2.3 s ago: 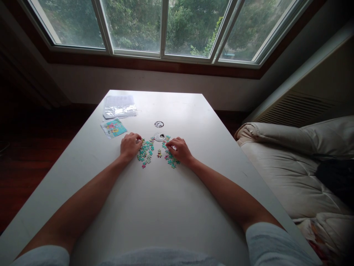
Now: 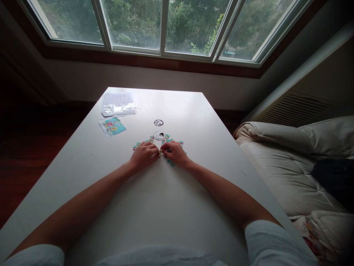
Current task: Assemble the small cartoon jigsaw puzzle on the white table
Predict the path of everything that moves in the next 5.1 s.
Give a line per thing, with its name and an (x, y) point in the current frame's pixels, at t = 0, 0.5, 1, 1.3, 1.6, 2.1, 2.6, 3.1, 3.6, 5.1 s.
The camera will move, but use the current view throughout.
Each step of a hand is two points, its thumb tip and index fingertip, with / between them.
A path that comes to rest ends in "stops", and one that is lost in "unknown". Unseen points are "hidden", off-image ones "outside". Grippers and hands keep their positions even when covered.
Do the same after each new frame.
left hand: (158, 154)/(159, 155) (158, 154)/(160, 155) (159, 154)/(161, 156) (160, 154)/(162, 155) (159, 154)/(160, 156) (155, 153)/(155, 141) (156, 152)/(155, 141) (153, 148)/(153, 137) (154, 141)/(152, 131) (163, 159)/(163, 156)
right hand: (164, 151)/(161, 151) (163, 151)/(162, 151) (162, 152)/(163, 152) (163, 151)/(163, 151) (170, 144)/(169, 144) (168, 163)/(163, 141) (166, 154)/(165, 139) (168, 146)/(168, 136) (180, 133)/(178, 132) (175, 144)/(173, 142)

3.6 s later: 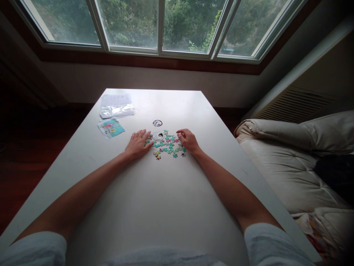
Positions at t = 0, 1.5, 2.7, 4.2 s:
multicolored jigsaw piece: hidden (173, 142) (166, 148) (159, 152)
left hand: (152, 143)/(150, 132) (162, 162)/(162, 158) (158, 155)/(159, 151) (156, 154)/(155, 155)
right hand: (179, 134)/(176, 133) (173, 145)/(172, 144) (168, 148)/(165, 148) (160, 158)/(160, 155)

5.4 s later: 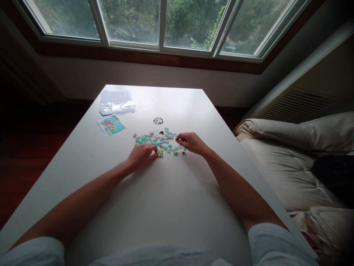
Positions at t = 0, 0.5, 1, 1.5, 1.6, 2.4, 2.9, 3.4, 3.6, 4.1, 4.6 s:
teal jigsaw piece: (176, 154) (175, 153) (171, 154) (168, 155) (166, 155) (164, 154) stops
left hand: (157, 153)/(156, 154) (157, 153)/(156, 154) (157, 153)/(156, 154) (157, 153)/(157, 152) (157, 153)/(157, 152) (158, 155)/(158, 155) (158, 155)/(158, 155) (158, 155)/(158, 156) (157, 150)/(155, 153) (148, 141)/(144, 131) (153, 144)/(151, 132)
right hand: (178, 142)/(176, 143) (176, 156)/(178, 153) (175, 156)/(172, 153) (171, 157)/(171, 156) (169, 155)/(168, 154) (167, 153)/(166, 153) (166, 153)/(166, 154) (166, 152)/(166, 154) (171, 143)/(170, 145) (169, 143)/(170, 134) (167, 139)/(167, 130)

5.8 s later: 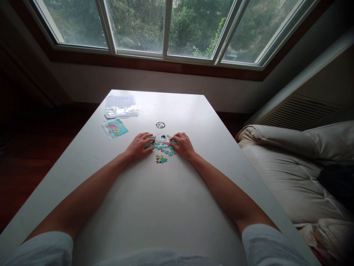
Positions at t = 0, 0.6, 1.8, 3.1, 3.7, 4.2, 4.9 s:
teal and pink jigsaw piece: hidden hidden (164, 144) (149, 162) stops
left hand: (153, 148)/(156, 141) (154, 148)/(158, 143) (154, 147)/(157, 143) (145, 141)/(148, 142) (146, 147)/(147, 148) (144, 149)/(148, 150) (147, 150)/(148, 151)
right hand: (171, 143)/(170, 141) (168, 143)/(167, 142) (164, 147)/(164, 146) (154, 160)/(152, 161) (160, 161)/(159, 155) stops

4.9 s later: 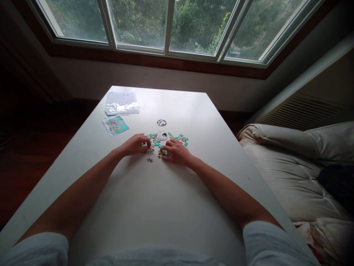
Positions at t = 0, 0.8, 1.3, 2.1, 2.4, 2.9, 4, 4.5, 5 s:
teal patterned jigsaw piece: (147, 146) (156, 150) (158, 153) (159, 153) (159, 153) (158, 154) (158, 155) stops
left hand: (148, 147)/(150, 149) (154, 151)/(156, 152) (156, 152)/(158, 152) (158, 154)/(157, 155) (157, 154)/(158, 155) (157, 154)/(158, 155) (160, 157)/(158, 158) (155, 146)/(159, 143) (158, 146)/(157, 145)
right hand: (162, 158)/(161, 152) (163, 158)/(161, 152) (163, 158)/(161, 152) (162, 157)/(162, 151) (162, 157)/(162, 151) (163, 156)/(163, 151) (163, 156)/(163, 152) (165, 150)/(166, 149) (166, 147)/(167, 148)

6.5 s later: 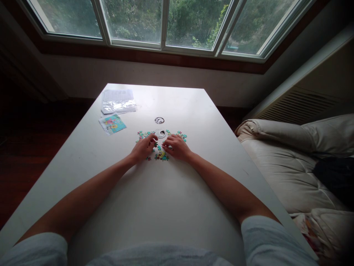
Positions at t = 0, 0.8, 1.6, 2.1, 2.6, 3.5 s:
teal patterned jigsaw piece: (154, 143) (156, 148) (157, 151) stops
left hand: (154, 143)/(158, 141) (158, 148)/(158, 149) (157, 150)/(159, 151) (158, 152)/(159, 155) stops
right hand: (163, 147)/(164, 148) (162, 152)/(164, 150) (162, 155)/(164, 150) stops

